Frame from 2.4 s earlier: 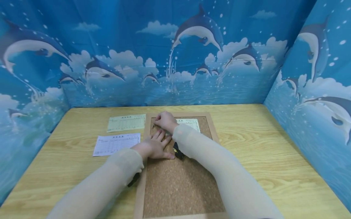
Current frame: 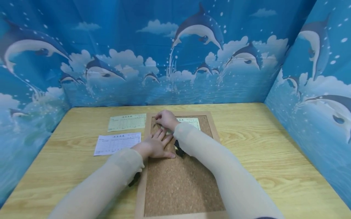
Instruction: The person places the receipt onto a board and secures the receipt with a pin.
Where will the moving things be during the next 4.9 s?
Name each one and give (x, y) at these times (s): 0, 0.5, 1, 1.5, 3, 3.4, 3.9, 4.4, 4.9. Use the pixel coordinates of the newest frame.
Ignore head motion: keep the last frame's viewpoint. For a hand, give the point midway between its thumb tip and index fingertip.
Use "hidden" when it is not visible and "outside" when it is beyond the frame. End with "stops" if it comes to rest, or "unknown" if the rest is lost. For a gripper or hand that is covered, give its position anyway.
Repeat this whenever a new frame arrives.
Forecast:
small metal thumbtack: (155, 119) (156, 119) (158, 118) (165, 118) (182, 115) stops
right hand: (155, 120) (155, 121) (157, 119) (164, 119) (181, 113) stops

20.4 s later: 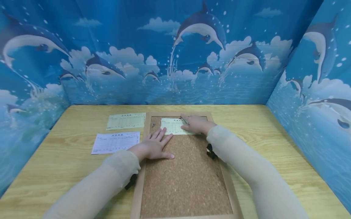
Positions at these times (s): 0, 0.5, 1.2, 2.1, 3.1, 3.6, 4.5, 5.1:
right hand: (179, 121) (179, 122) (181, 121) (183, 123) (188, 126) (185, 131) (178, 137) (175, 137)

